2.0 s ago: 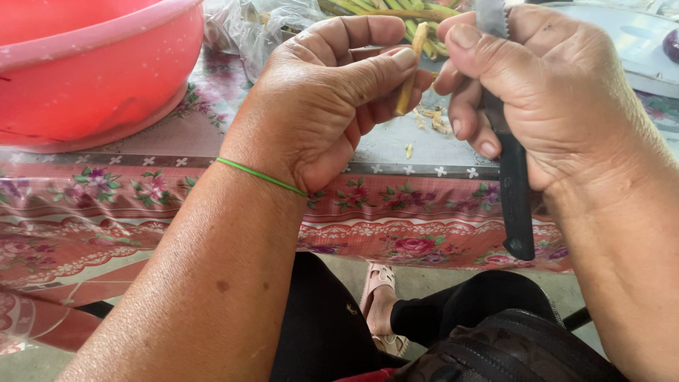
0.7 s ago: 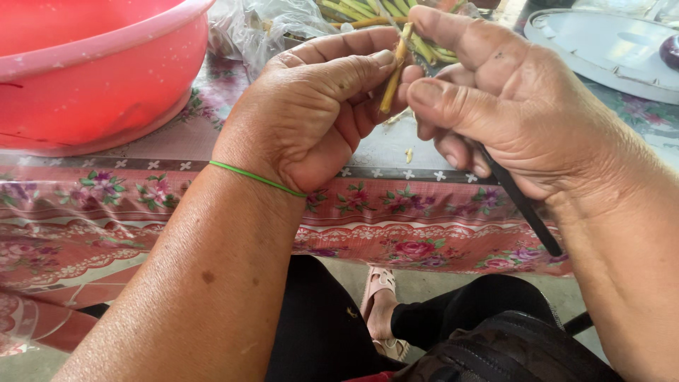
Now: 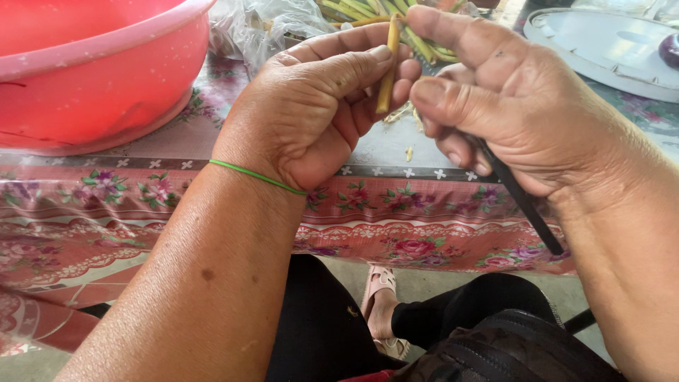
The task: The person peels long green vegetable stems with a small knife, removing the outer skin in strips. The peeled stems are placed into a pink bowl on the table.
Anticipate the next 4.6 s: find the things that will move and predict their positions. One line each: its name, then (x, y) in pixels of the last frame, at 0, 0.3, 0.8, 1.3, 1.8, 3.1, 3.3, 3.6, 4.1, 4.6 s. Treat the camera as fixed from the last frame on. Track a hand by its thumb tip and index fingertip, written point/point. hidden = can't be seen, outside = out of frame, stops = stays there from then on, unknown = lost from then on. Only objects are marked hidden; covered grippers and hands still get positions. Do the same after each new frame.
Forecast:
small black-handled knife: (480, 146) (490, 133) (477, 153) (476, 154) (476, 153) (479, 156) (479, 151) (478, 151) (481, 149) (473, 139)
short yellowish stem piece: (389, 66) (380, 60) (344, 45) (350, 45) (352, 47) (360, 57) (364, 52) (368, 55) (377, 60) (378, 61)
left hand: (381, 47)/(401, 31) (367, 45)/(374, 16) (329, 31)/(317, 21) (328, 29)/(326, 18) (330, 32)/(324, 18) (319, 16)/(330, 10) (321, 11)/(336, 9) (329, 14)/(350, 16) (340, 15)/(358, 14) (353, 7)/(367, 11)
right hand: (428, 89)/(413, 22) (454, 48)/(427, 29) (428, 84)/(390, 58) (418, 96)/(387, 67) (415, 97)/(386, 72) (416, 89)/(387, 97) (415, 86)/(398, 114) (413, 86)/(410, 125) (415, 83)/(426, 136) (423, 76)/(423, 126)

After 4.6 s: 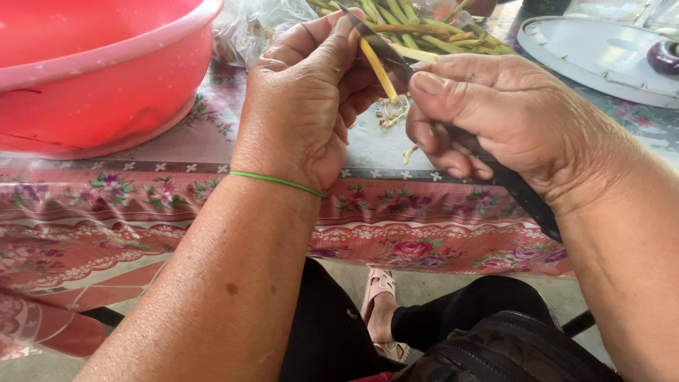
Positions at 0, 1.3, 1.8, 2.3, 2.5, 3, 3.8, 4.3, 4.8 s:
small black-handled knife: (469, 142) (523, 131) (519, 133) (552, 108) (551, 115) (519, 123) (468, 122) (468, 119) (535, 112)
long yellow-brown stem: hidden (455, 86) (454, 82) (453, 77) (440, 46) (439, 57) (414, 62) (435, 57) (456, 51)
left hand: (352, 13)/(365, 17) outside (438, 90)/(425, 79) (424, 90)/(420, 79) (405, 58)/(402, 58) (410, 64)/(420, 57) (411, 55)/(406, 64) (428, 51)/(415, 68) (414, 54)/(412, 72)
right hand: (420, 81)/(420, 129) (463, 69)/(467, 59) (454, 87)/(454, 93) (541, 8)/(498, 38) outside/(495, 33) (487, 7)/(447, 48) (420, 31)/(409, 80) (420, 16)/(417, 76) (508, 3)/(479, 38)

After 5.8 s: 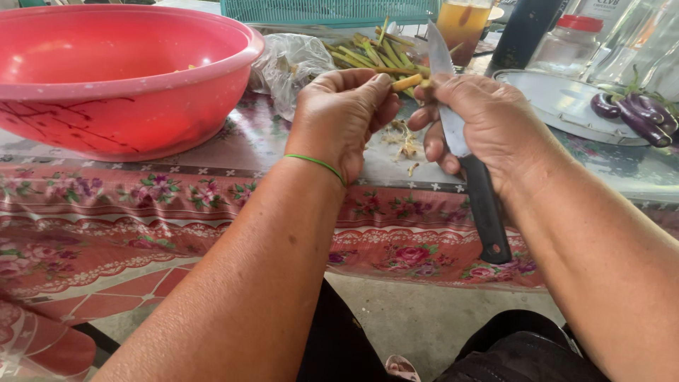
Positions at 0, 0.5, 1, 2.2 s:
small black-handled knife: (465, 151) (457, 155) (485, 149) (458, 170)
long yellow-brown stem: (422, 81) (411, 107) (439, 124) hidden
left hand: (384, 73)/(380, 73) (391, 76)/(385, 71) (382, 77)/(385, 67) (373, 63)/(378, 68)
right hand: (438, 79)/(422, 96) (421, 89)/(414, 103) (456, 69)/(442, 88) (412, 112)/(398, 100)

